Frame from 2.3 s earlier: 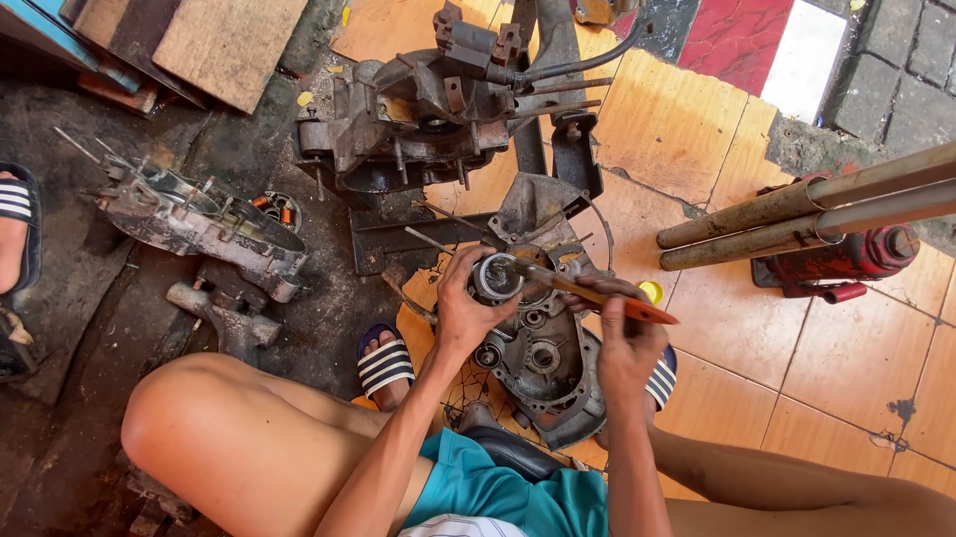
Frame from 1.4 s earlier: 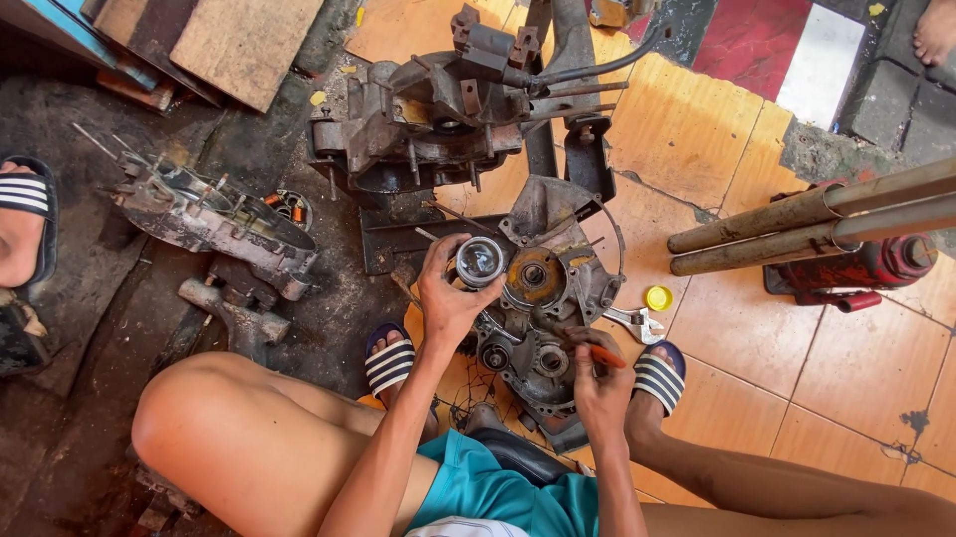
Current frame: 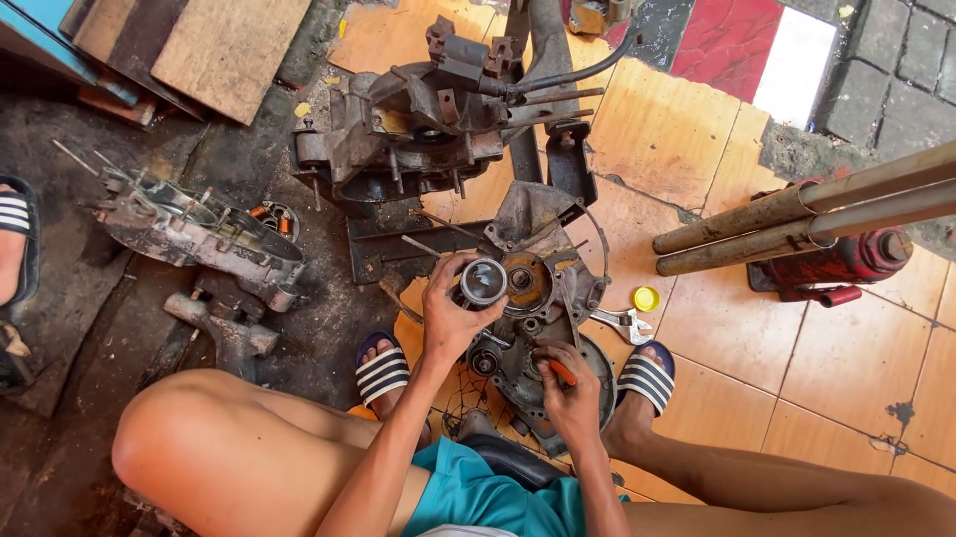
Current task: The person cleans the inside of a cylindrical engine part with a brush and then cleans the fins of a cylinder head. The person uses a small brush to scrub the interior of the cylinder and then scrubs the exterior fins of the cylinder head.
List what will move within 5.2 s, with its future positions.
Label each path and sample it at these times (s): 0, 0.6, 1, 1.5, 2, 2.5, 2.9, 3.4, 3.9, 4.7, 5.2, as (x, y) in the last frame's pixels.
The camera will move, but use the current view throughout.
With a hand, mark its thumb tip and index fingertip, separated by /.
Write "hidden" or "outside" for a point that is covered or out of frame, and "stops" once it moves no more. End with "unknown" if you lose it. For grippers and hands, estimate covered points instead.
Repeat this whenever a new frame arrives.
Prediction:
small round metal cup: (482, 282) (495, 292) (473, 288) (395, 286) (358, 320) (370, 314) (369, 307) (372, 305) (367, 300) stops
orange-handled brush: (557, 368) (541, 312) (494, 304) (408, 296) (364, 308) (379, 307) (378, 293) (379, 292) (375, 288) (369, 276) (369, 276)
left hand: (503, 299)/(475, 256) (520, 318)/(497, 265) (481, 305)/(473, 260) (422, 300)/(389, 263) (383, 319)/(348, 309) (393, 311)/(366, 296) (392, 306)/(364, 291) (394, 311)/(356, 290) (389, 302)/(360, 287) (372, 312)/(320, 294) (483, 283)/(458, 277)
right hand: (541, 355)/(531, 350) (518, 309)/(524, 294) (469, 301)/(478, 262) (422, 326)/(431, 247) (530, 303)/(544, 270) (518, 307)/(527, 275) (519, 309)/(528, 279) (526, 312)/(535, 283) (526, 315)/(535, 286) (550, 313)/(563, 287) (555, 322)/(597, 292)

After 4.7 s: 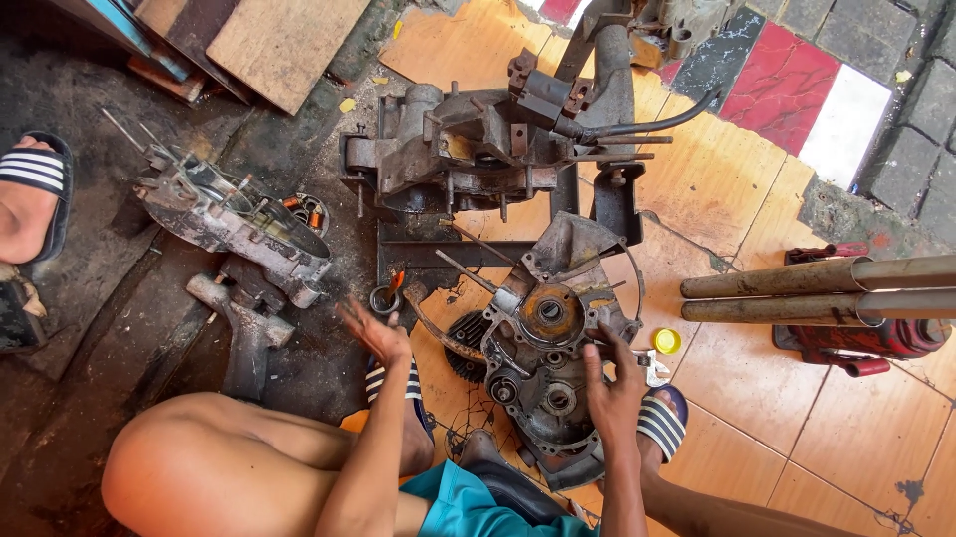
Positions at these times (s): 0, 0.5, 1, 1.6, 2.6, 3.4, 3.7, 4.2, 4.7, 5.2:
grey crankcase half with studs: (556, 346) (557, 342) (557, 345) (588, 363) (716, 427) (708, 412) (684, 385) (669, 374) (667, 373) (667, 384)
left hand: (393, 317)/(345, 294) (516, 306)/(488, 295) (514, 297)/(506, 304) (550, 311)/(533, 320) (718, 374)/(669, 367) (706, 335)/(672, 344) (671, 316)/(639, 298) (567, 303)/(556, 291) (499, 318)/(453, 306) (629, 356)/(573, 331)
right hand: (586, 349)/(601, 323) (583, 353)/(627, 327) (591, 350)/(610, 354) (628, 370)/(632, 375) (747, 454)/(738, 455) (726, 438)/(751, 436) (704, 406)/(722, 404) (686, 392)/(703, 393) (683, 392)/(697, 391) (683, 407)/(687, 404)

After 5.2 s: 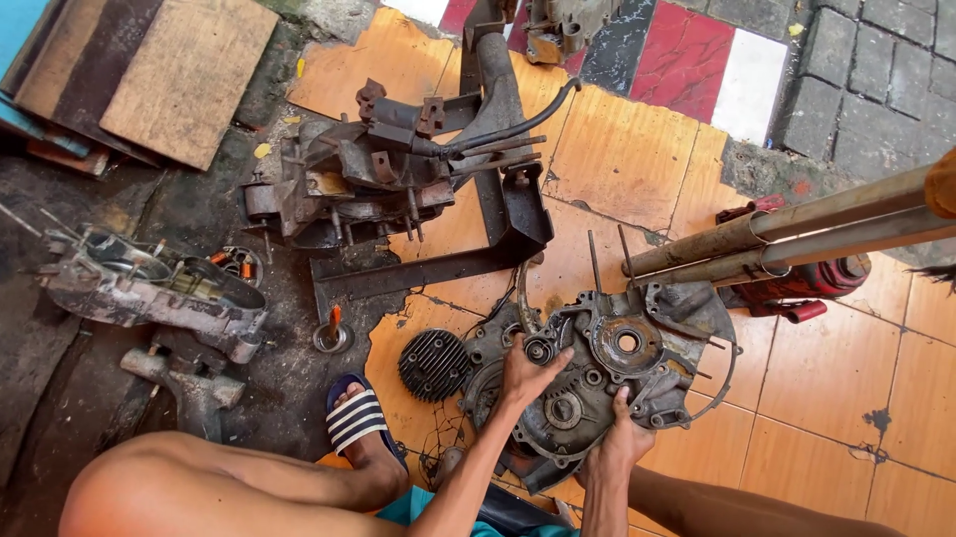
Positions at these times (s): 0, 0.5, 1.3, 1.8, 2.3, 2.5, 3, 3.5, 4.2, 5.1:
grey crankcase half with studs: (611, 373) (603, 338) (579, 327) (584, 324) (586, 321) (581, 324) (578, 325) stops
black finned cylinder head: (435, 365) (435, 365) (435, 365) (435, 365) (442, 364) (436, 364) (438, 360) (444, 349) (351, 338) (256, 316)
left hand: (570, 352)/(521, 335) (564, 316)/(540, 293) (555, 309)/(532, 285) (544, 311)/(526, 280) (473, 402)/(434, 334) (437, 400)/(428, 331) (449, 390)/(434, 327) (465, 380)/(439, 321) (354, 297)/(354, 304) (225, 303)/(248, 312)
right hand: (627, 393)/(632, 389) (610, 354)/(600, 370) (548, 358)/(565, 368) (547, 365)/(556, 370) (557, 359)/(598, 358) (549, 359)/(589, 358) (536, 368)/(577, 360) (456, 341)/(487, 336) (407, 319)/(417, 302) (328, 356)/(352, 335)

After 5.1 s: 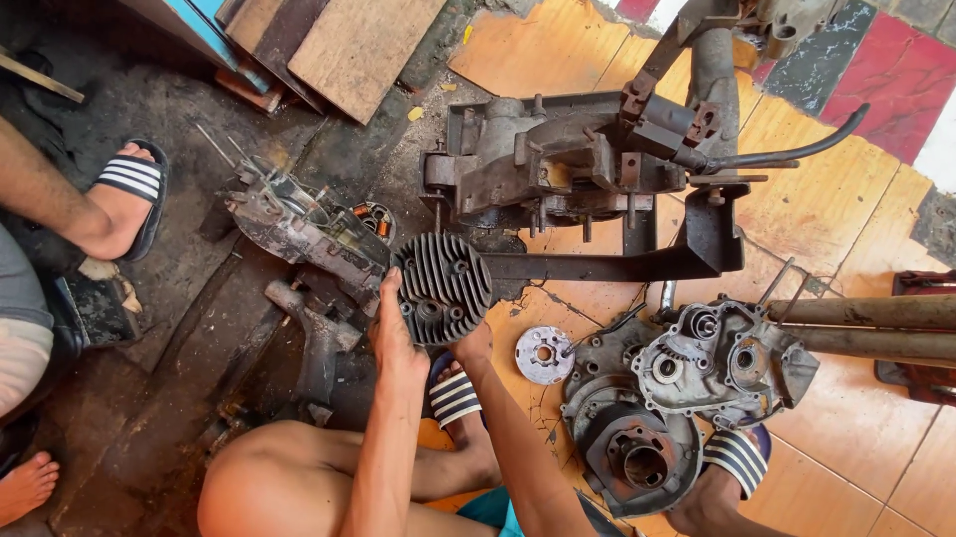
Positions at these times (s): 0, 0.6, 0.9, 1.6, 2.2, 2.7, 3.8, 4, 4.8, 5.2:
small round metal cup: hidden (496, 356) (522, 391) (533, 406) (540, 415) hidden hidden hidden hidden hidden
orange-handled brush: hidden hidden hidden (535, 397) hidden hidden (777, 442) (752, 437) (789, 484) (813, 478)
black finned cylinder head: (439, 288) (489, 289) (520, 305) (559, 339) (576, 348) (590, 341) (596, 353) (617, 363) (659, 341) (664, 339)
left hand: (397, 264)/(403, 274) (453, 261)/(446, 265) (485, 275)/(477, 276) (527, 303)/(521, 309) (543, 338)/(539, 332) (555, 339)/(552, 334) (566, 352)/(573, 341) (577, 363)/(587, 346) (604, 347)/(625, 328) (617, 351)/(631, 336)
right hand: (440, 326)/(462, 309) (485, 364)/(503, 342) (517, 408)/(524, 380) (509, 427)/(542, 382) (536, 415)/(539, 410) (543, 418)/(542, 413) (799, 440)/(770, 420) (742, 414)/(724, 398) (718, 440)/(729, 433) (754, 449)/(762, 439)

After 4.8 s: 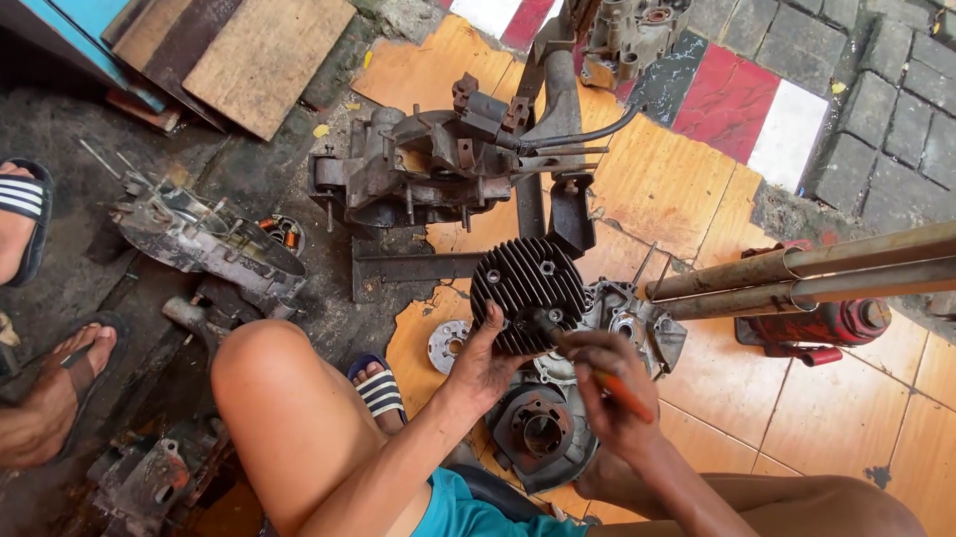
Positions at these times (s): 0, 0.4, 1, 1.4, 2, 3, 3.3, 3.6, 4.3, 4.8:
orange-handled brush: (600, 373) (610, 361) (595, 373) (613, 360) (652, 340) (638, 321) (660, 313) (649, 322) (635, 325) (631, 324)
black finned cylinder head: (527, 294) (529, 290) (539, 294) (547, 295) (557, 301) (566, 314) (566, 322) (567, 323) (566, 331) (568, 332)
left hand: (492, 311)/(515, 297) (502, 312)/(518, 301) (505, 303)/(530, 295) (515, 295)/(515, 302) (542, 310)/(532, 318) (564, 335)/(555, 325) (569, 345)/(560, 329) (573, 359)/(557, 345) (589, 371)/(568, 347) (583, 348)/(568, 348)
right hand: (573, 365)/(577, 356) (593, 363)/(597, 353) (568, 366)/(566, 357) (590, 354)/(593, 353) (652, 340)/(646, 336) (611, 314)/(616, 329) (654, 313)/(649, 308) (643, 315)/(637, 315) (621, 317)/(619, 320) (617, 315)/(618, 321)

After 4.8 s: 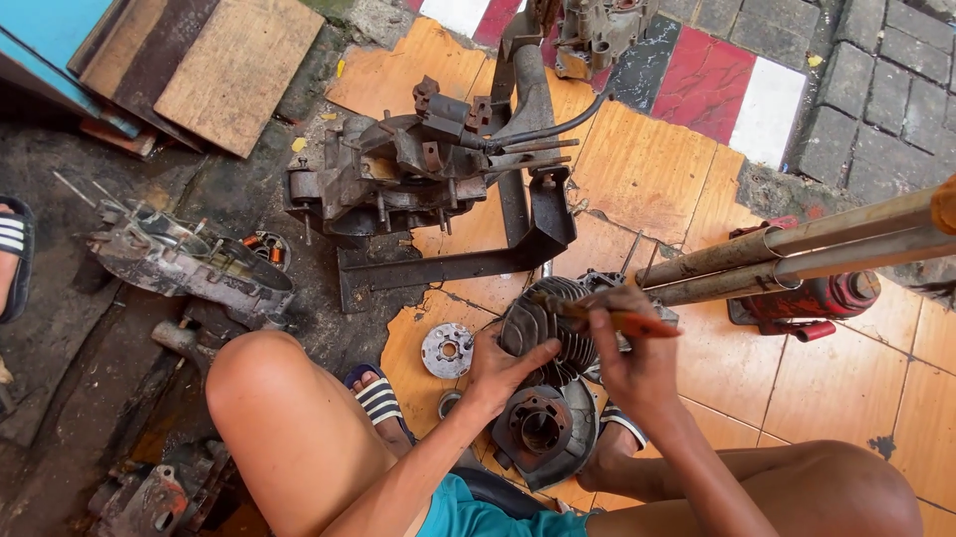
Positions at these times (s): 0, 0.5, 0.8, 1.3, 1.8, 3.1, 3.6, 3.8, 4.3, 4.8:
orange-handled brush: (605, 315) (617, 312) (614, 312) (629, 324) (602, 326) (608, 343) (583, 374) (580, 372) (572, 372) (592, 374)
black finned cylinder head: (548, 327) (547, 325) (546, 324) (538, 321) (543, 326) (534, 320) (526, 308) (531, 308) (523, 306) (516, 297)
left hand: (563, 342)/(549, 342) (565, 343)/(544, 343) (568, 343)/(544, 341) (555, 338)/(535, 340) (576, 353)/(547, 339) (519, 305)/(519, 323) (495, 306)/(509, 307) (499, 312)/(515, 312) (487, 303)/(502, 306) (492, 308)/(501, 306)
right hand: (591, 307)/(592, 312) (606, 302)/(599, 304) (607, 304)/(600, 304) (630, 317)/(623, 311) (584, 317)/(583, 320) (602, 334)/(599, 338) (561, 374)/(569, 362) (556, 373)/(567, 363) (543, 380)/(564, 368) (553, 357)/(575, 363)

